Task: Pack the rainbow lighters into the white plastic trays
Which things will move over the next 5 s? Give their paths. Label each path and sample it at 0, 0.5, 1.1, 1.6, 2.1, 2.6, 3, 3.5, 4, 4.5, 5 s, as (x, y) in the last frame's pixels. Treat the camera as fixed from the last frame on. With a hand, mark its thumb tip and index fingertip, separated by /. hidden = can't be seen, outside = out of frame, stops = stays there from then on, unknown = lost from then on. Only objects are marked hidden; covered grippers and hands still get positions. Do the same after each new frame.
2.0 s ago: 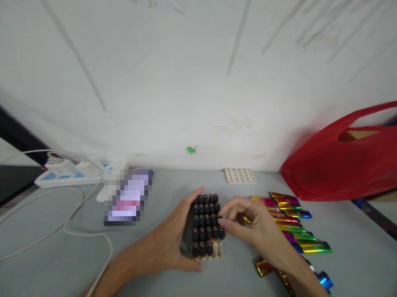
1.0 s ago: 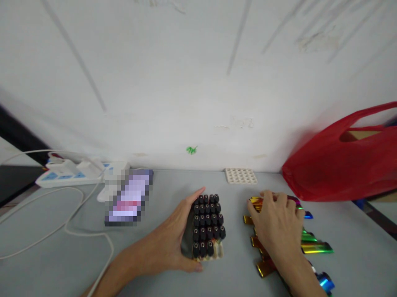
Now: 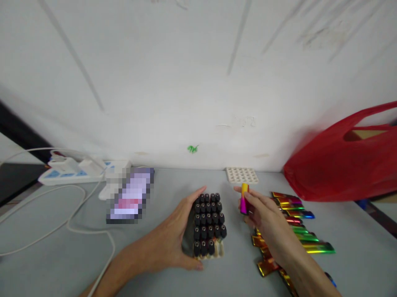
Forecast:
pink and gold lighter: (244, 199) (245, 193) (251, 200) (251, 205) (247, 205) (246, 205) (241, 208) (238, 207) (235, 206) (233, 230) (219, 248)
right hand: (241, 191)/(236, 190) (237, 192)/(235, 180) (244, 188)/(244, 208) (249, 192)/(255, 219) (247, 196)/(251, 220) (249, 194)/(250, 220) (241, 202)/(240, 226) (236, 202)/(236, 220) (235, 198)/(231, 219) (232, 225)/(220, 225) (213, 259)/(209, 244)

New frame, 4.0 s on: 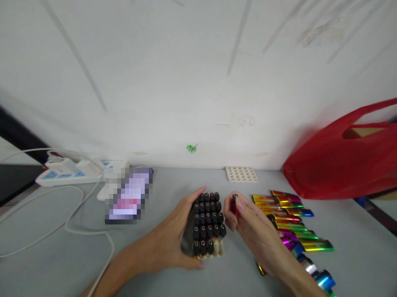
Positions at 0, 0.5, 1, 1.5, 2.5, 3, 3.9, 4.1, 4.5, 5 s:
pink and gold lighter: (234, 205) (233, 229) (218, 247) stops
gold rainbow lighter: (264, 199) (264, 199) (264, 199) (264, 199) (235, 209) (227, 202) (245, 203) (242, 204) (237, 207) (241, 206)
right hand: (234, 198)/(231, 219) (231, 224)/(220, 224) (212, 259)/(209, 244) (224, 205)/(220, 209) (232, 208)/(225, 204) (229, 207)/(224, 204) (244, 191)/(242, 211) (242, 192)/(239, 212) (235, 197)/(231, 216) (240, 199)/(240, 223)

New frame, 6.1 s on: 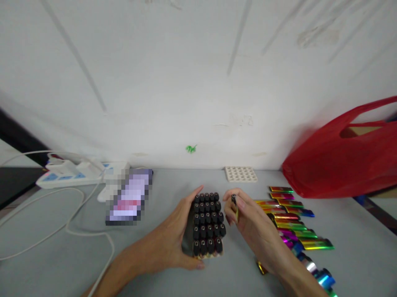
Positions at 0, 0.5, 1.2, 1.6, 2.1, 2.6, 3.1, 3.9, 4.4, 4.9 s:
white tray filled with lighters: (208, 226) (208, 227) (208, 226) (208, 226) (209, 227) (206, 228) (208, 210) (208, 201) (208, 190) (207, 190)
gold rainbow lighter: (235, 208) (231, 230) (224, 243) (225, 245) (225, 246) (224, 245) hidden hidden hidden hidden
left hand: (204, 274)/(201, 189) (204, 273)/(200, 190) (204, 274)/(200, 189) (204, 274)/(201, 189) (204, 273)/(197, 187) (199, 271)/(185, 184) (221, 239)/(184, 183) (203, 219)/(190, 169) (193, 219)/(193, 214) (217, 239)/(221, 213)
right hand: (235, 195)/(226, 206) (231, 232)/(221, 227) (219, 260)/(217, 245) (218, 245)/(214, 230) (225, 207)/(221, 213) (260, 195)/(266, 217) (229, 229)/(234, 200) (226, 220)/(222, 183) (249, 189)/(243, 178) (246, 182)/(243, 183)

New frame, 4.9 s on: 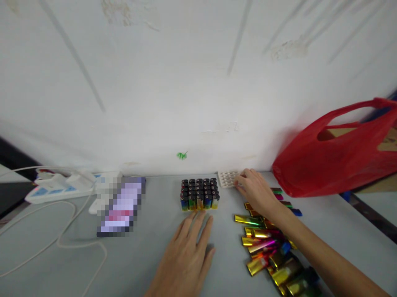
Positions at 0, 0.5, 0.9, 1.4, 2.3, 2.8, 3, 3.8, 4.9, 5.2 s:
white tray filled with lighters: (199, 196) (200, 187) (201, 174) stops
empty white plastic tray: (230, 179) (237, 176) (243, 179) (226, 213) (206, 241) (204, 244) (206, 248) (208, 257) stops
green and gold lighter: (248, 220) (248, 220) (248, 220) (248, 220) (247, 220) (238, 210) (231, 199) (220, 212) (227, 218) (227, 218)
left hand: (210, 244)/(213, 218) (214, 234)/(212, 206) (214, 210)/(212, 189) (196, 203)/(209, 199) (205, 223)/(213, 222) (201, 228)/(191, 204) (199, 232)/(198, 207) (203, 243)/(203, 214) (202, 243)/(201, 213) (199, 244)/(201, 212)
right hand: (238, 185)/(236, 186) (241, 182)/(240, 184) (250, 188)/(249, 192) (235, 225)/(234, 230) (244, 219)/(240, 214) (234, 204)/(239, 208) (235, 195)/(234, 200) (220, 199)/(213, 221) (224, 213)/(228, 237) (224, 208)/(229, 238)

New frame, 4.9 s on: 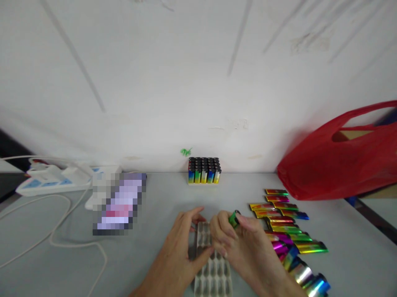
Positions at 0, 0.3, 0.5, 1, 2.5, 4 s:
green and gold lighter: (234, 219) (233, 219) (234, 219) (228, 221) (226, 225) (205, 224)
right hand: (234, 214)/(237, 239) (233, 208)/(237, 240) (235, 209)/(241, 242) (227, 212)/(229, 241) (221, 226)/(224, 246) (205, 229)/(199, 220)

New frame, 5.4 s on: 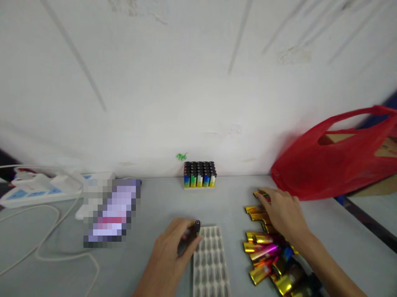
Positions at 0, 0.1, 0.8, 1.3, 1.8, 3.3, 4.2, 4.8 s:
empty white plastic tray: (210, 262) (210, 261) (208, 260) (209, 260) (209, 269) (211, 265) (211, 271) (210, 270)
green and gold lighter: (261, 194) (254, 195) (239, 184) (227, 208) (220, 223) (223, 220) (201, 237) (197, 248)
left hand: (198, 235)/(201, 230) (199, 235)/(201, 231) (196, 233)/(199, 231) (197, 233)/(199, 230) (196, 239)/(201, 235) (203, 261)/(201, 218) (204, 259)/(201, 218) (202, 256)/(201, 219)
right hand: (261, 193)/(259, 191) (254, 191)/(250, 191) (241, 188)/(239, 189) (221, 201)/(224, 224) (222, 210)/(224, 242) (223, 211)/(223, 239) (199, 236)/(191, 229) (189, 258)/(184, 248)

